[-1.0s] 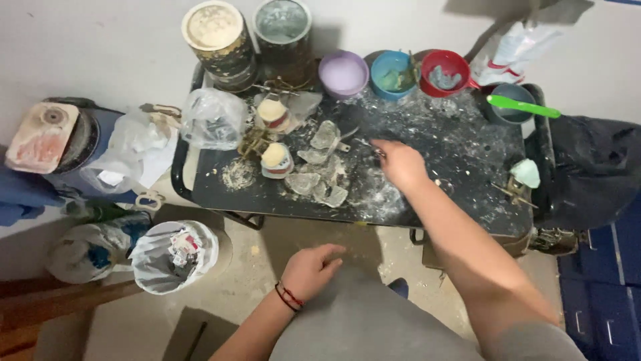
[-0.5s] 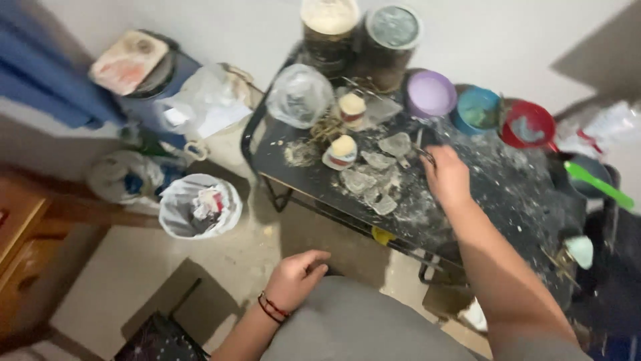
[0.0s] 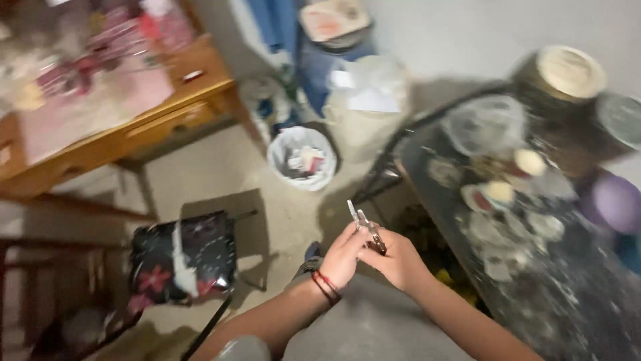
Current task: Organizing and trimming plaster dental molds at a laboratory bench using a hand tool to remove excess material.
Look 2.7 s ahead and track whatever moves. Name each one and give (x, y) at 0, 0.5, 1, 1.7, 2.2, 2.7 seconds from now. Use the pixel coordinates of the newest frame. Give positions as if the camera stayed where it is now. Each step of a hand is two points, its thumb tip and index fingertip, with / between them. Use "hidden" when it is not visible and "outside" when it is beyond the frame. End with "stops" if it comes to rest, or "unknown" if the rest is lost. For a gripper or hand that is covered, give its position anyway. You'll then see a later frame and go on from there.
dark-handled metal cutting tool: (372, 232) (268, 154) (213, 131) (186, 149) (167, 152) hidden
slim silver-white hand tool: (354, 213) (204, 156) (201, 153) (160, 145) hidden hidden
wooden tool drawer: (172, 120) (172, 120) (182, 133) (184, 147) (184, 147) (184, 140)
left hand: (364, 229)/(373, 223) (210, 156)/(212, 156) (199, 162)/(197, 155) (165, 156)/(159, 148) (185, 190)/(190, 185) (173, 179)/(198, 175)
right hand: (361, 248)/(372, 257) (263, 167)/(264, 169) (216, 136)/(221, 141) (187, 159)/(194, 155) (167, 159)/(172, 150) (265, 150)/(263, 150)

